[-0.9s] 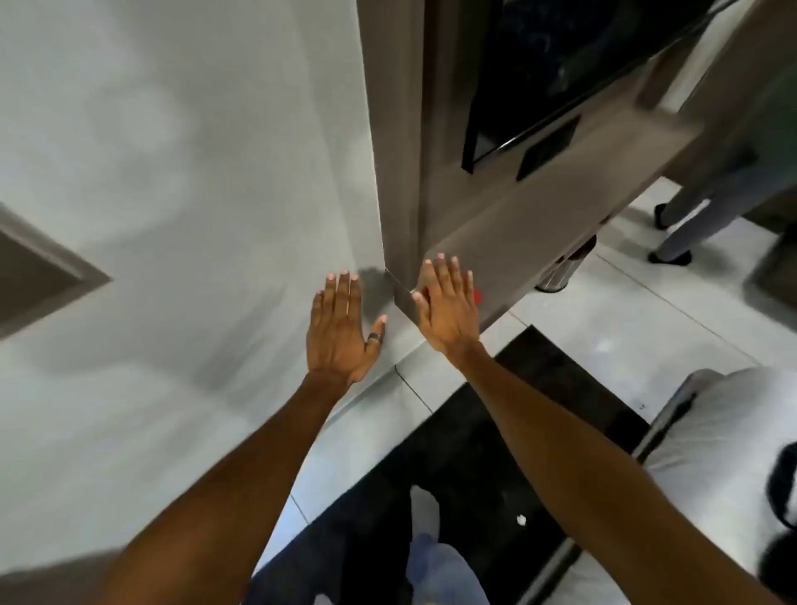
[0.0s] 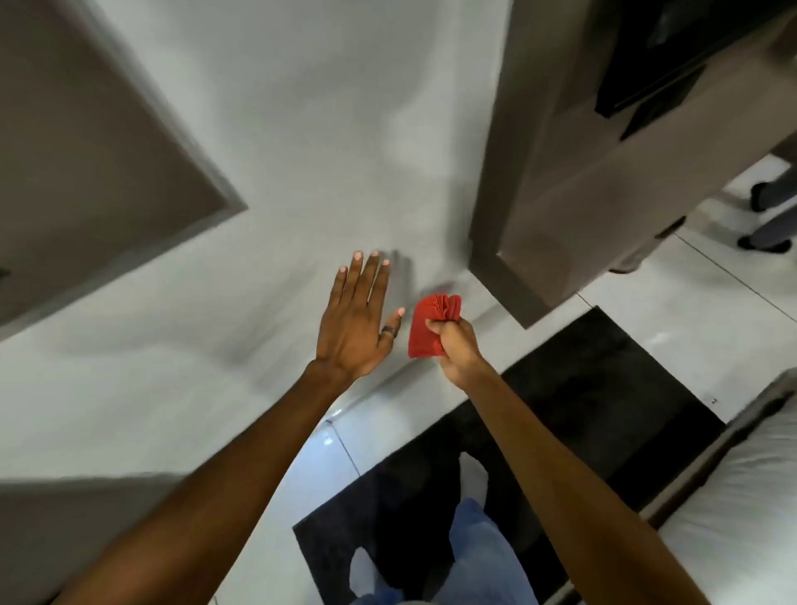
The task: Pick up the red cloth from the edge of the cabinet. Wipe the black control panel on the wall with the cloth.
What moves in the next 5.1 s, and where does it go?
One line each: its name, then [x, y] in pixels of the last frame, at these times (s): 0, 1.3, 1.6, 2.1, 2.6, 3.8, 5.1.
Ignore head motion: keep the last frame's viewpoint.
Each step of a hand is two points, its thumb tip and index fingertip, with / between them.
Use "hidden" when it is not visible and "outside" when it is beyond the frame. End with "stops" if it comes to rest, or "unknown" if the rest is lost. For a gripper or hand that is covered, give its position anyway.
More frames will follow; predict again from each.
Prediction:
red cloth: [432, 324] outside outside outside outside outside outside
left hand: [399, 306]/[380, 260] outside outside outside outside outside outside
right hand: [426, 327]/[428, 312] outside outside outside outside outside outside

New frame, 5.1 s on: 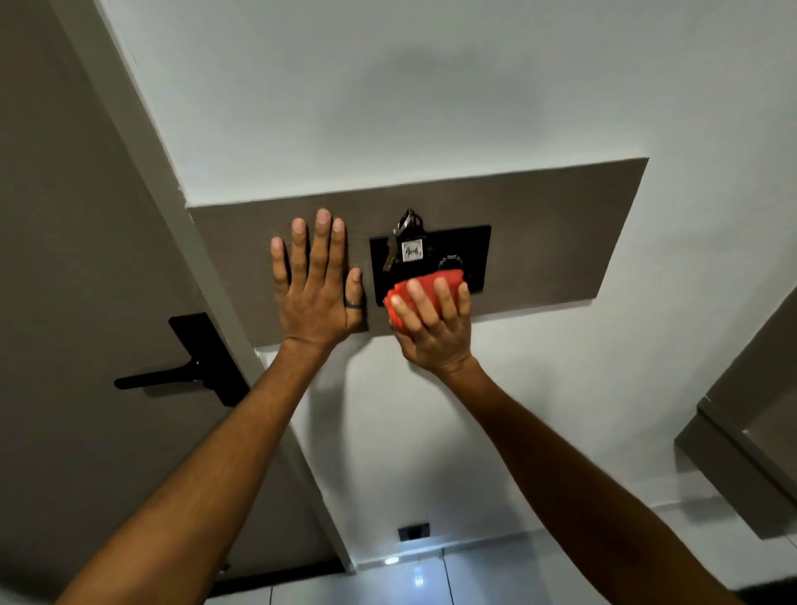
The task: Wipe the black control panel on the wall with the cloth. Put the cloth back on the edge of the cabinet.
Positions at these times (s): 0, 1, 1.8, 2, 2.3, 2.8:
red cloth: [425, 297] [465, 250] [528, 337] [585, 391] [738, 438] outside
left hand: [349, 265]/[325, 220] [351, 263]/[329, 216] [401, 363]/[371, 334] [531, 402]/[508, 371] [757, 440]/[740, 400] outside/[764, 419]
right hand: [397, 307]/[401, 282] [434, 261]/[439, 226] [553, 331]/[552, 313] [608, 390]/[582, 367] [778, 416]/[712, 402] outside

